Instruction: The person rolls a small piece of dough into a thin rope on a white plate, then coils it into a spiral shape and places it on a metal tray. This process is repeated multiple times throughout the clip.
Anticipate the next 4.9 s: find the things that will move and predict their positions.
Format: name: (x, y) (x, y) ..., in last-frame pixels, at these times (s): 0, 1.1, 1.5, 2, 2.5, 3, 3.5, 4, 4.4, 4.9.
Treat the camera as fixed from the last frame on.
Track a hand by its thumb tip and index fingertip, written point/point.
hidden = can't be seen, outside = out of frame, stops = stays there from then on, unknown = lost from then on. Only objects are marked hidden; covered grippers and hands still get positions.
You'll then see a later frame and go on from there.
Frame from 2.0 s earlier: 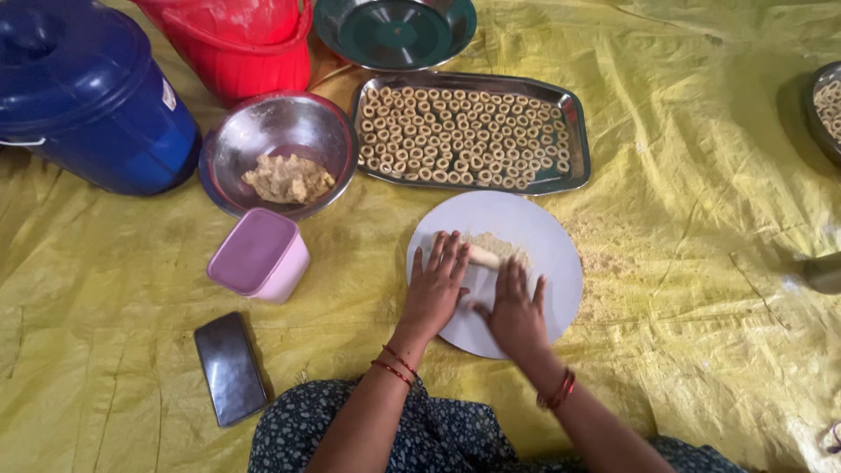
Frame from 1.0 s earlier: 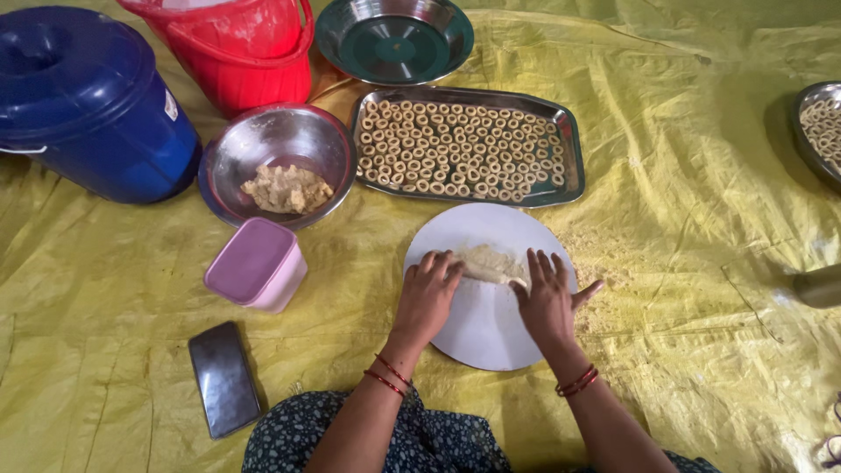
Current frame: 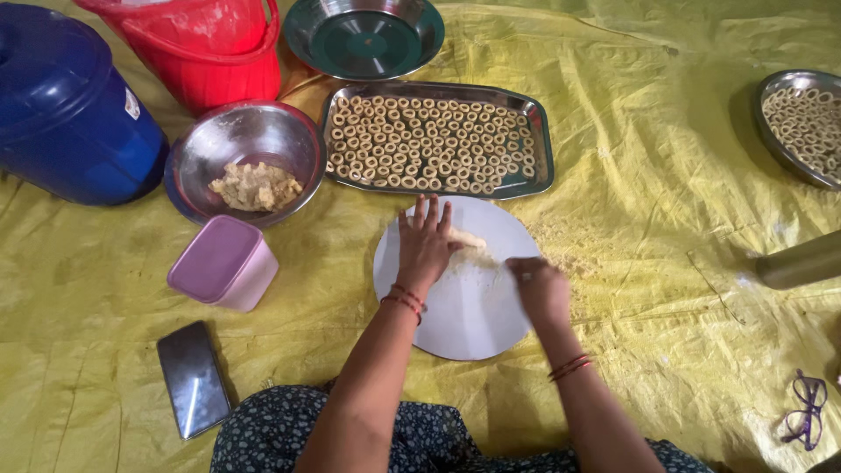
left hand: (463, 243)/(446, 202) (418, 265)/(439, 261) (377, 251)/(403, 240) (404, 258)/(422, 254) (390, 252)/(413, 245) (385, 253)/(409, 244) (387, 253)/(413, 245) (396, 249)/(425, 247) stops
right hand: (506, 266)/(506, 267) (447, 303)/(475, 261) (436, 318)/(463, 268) (434, 322)/(465, 275) (421, 322)/(454, 271) (436, 312)/(474, 264) (424, 334)/(443, 283) (422, 327)/(443, 280) (447, 303)/(456, 272) (467, 293)/(468, 291)

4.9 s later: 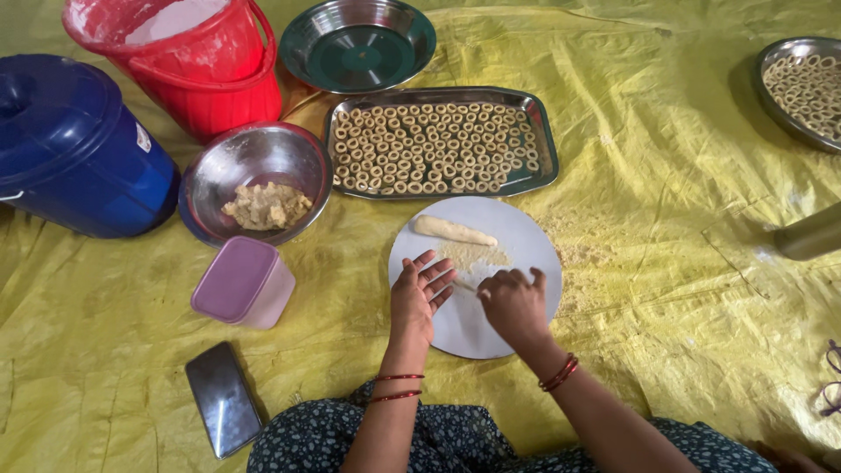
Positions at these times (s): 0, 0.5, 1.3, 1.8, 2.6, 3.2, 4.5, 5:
small dough piece: (467, 286) (470, 288) (470, 281) (451, 292) (470, 282) (485, 275) hidden hidden
black smartphone: (223, 398) (205, 399) (206, 379) (221, 412) stops
left hand: (405, 259)/(433, 253) (255, 336)/(225, 341) (232, 363)/(174, 348) (449, 295)/(425, 312) (467, 302)/(457, 315) (464, 293)/(446, 307) (462, 295)/(444, 305) (446, 295)/(444, 271)
right hand: (481, 295)/(482, 293) (477, 290)/(484, 267) (470, 298)/(477, 271) (450, 331)/(462, 283) (475, 353)/(480, 304) (465, 317)/(492, 270) (461, 314)/(488, 266) (460, 304)/(482, 259)

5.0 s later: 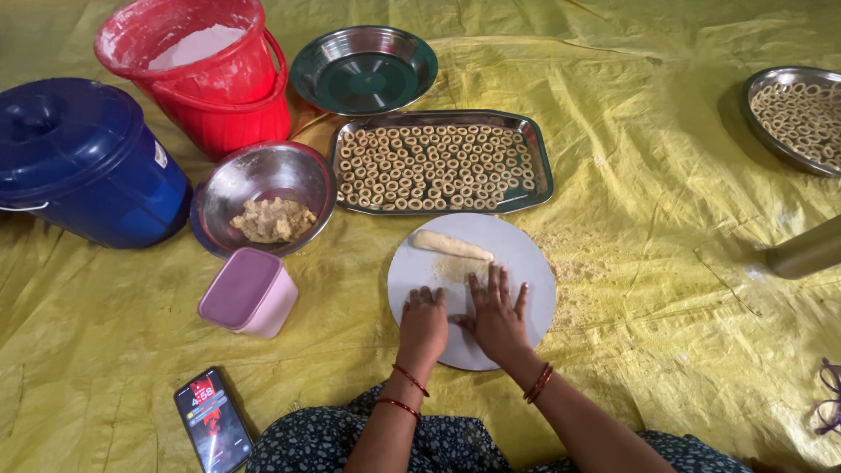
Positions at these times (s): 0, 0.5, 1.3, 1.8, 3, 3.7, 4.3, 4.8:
left hand: (438, 311)/(437, 288) (444, 323)/(435, 284) (434, 314)/(426, 296) (437, 316)/(432, 306) (434, 323)/(432, 301) (430, 323)/(432, 295) (433, 323)/(430, 298) (428, 324)/(427, 314)
right hand: (451, 320)/(473, 276) (449, 328)/(472, 285) (498, 315)/(488, 279) (493, 316)/(484, 281) (479, 321)/(466, 288) (486, 323)/(474, 286) (506, 326)/(495, 292) (514, 315)/(497, 283)

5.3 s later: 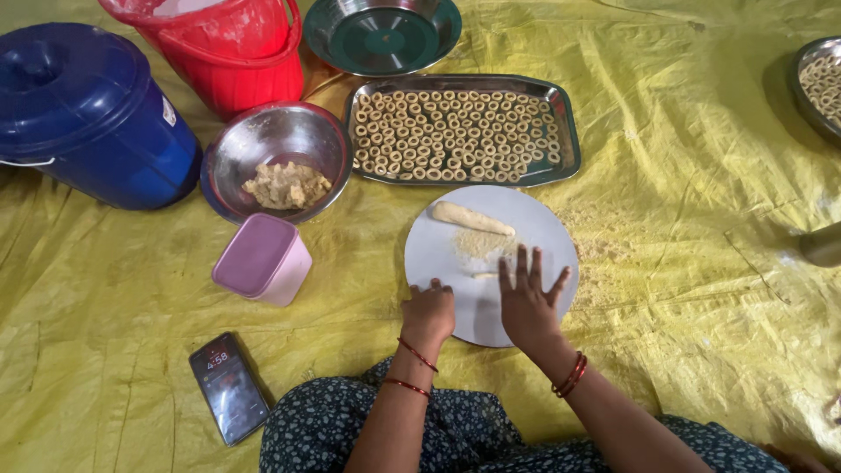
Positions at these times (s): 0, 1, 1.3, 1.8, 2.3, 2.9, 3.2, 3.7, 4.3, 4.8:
left hand: (442, 308)/(442, 294) (446, 297)/(446, 270) (443, 297)/(445, 262) (439, 298)/(439, 273) (437, 297)/(436, 275) (429, 300)/(424, 294) (432, 294)/(428, 302) (496, 299)/(503, 298) (488, 264)/(484, 241) (425, 255)/(444, 223)
right hand: (519, 299)/(505, 261) (492, 307)/(484, 271) (490, 305)/(484, 271) (504, 321)/(491, 281) (499, 311)/(496, 280) (514, 298)/(503, 263) (531, 285)/(506, 253) (500, 289)/(498, 282) (497, 264)/(500, 222) (469, 302)/(468, 242)

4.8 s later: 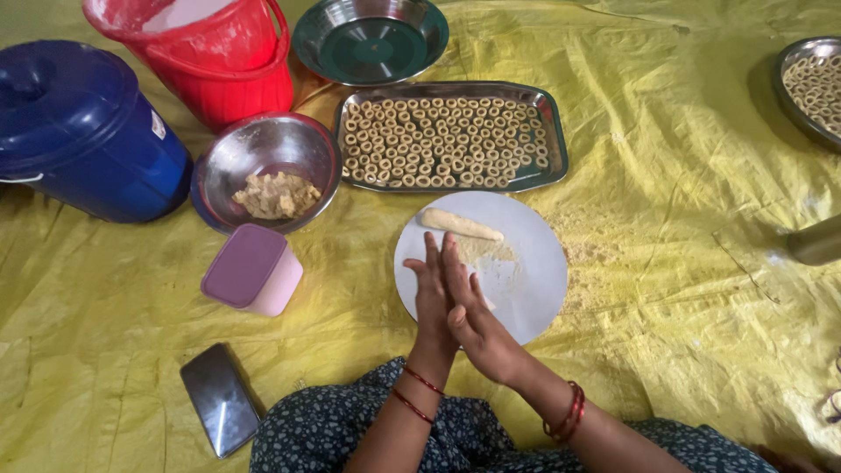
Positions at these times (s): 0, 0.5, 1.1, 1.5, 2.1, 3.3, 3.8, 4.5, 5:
left hand: (410, 266)/(431, 233) (385, 257)/(417, 228) (487, 306)/(508, 306) (447, 275)/(454, 268) (421, 268)/(419, 257) (447, 277)/(445, 271) (437, 271)/(441, 266) (446, 258)/(459, 263) (452, 259)/(462, 266)
right hand: (452, 313)/(452, 252) (448, 307)/(447, 253) (487, 268)/(501, 228) (489, 267)/(492, 239) (498, 270)/(494, 255) (483, 282)/(472, 272) (476, 285)/(474, 278) (476, 277)/(479, 256) (471, 275)/(468, 262)

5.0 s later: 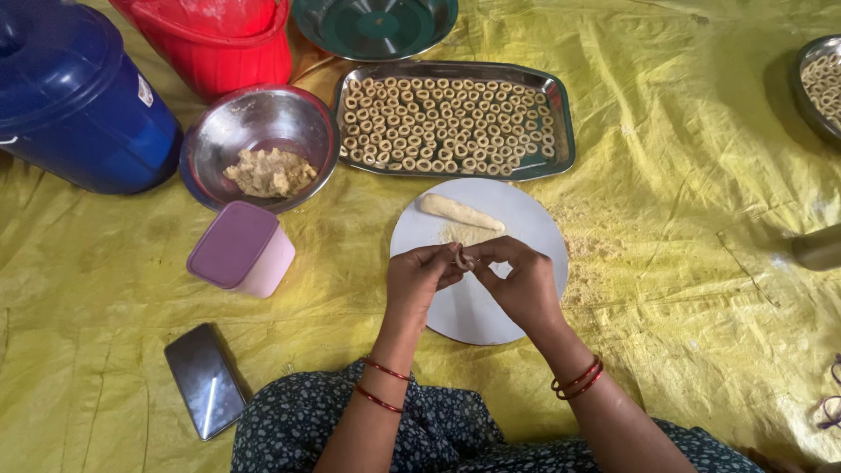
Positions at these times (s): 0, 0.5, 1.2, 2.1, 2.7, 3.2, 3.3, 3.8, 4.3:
small dough piece: (463, 259) (469, 265) (470, 273) (488, 297) (482, 283) (478, 273) stops
left hand: (452, 245)/(462, 253) (462, 252)/(469, 258) (471, 268)/(455, 243) (489, 300)/(477, 257) (479, 293)/(441, 233) (475, 269)/(453, 236) (475, 266)/(461, 240) (479, 266)/(476, 246) (472, 264)/(470, 244)
right hand: (472, 263)/(470, 250) (482, 263)/(479, 230) (483, 268)/(473, 242) (492, 275)/(478, 271) (479, 286)/(467, 267) (498, 245)/(499, 223) (511, 242)/(507, 221) (531, 229)/(534, 215) (497, 263)/(485, 252)

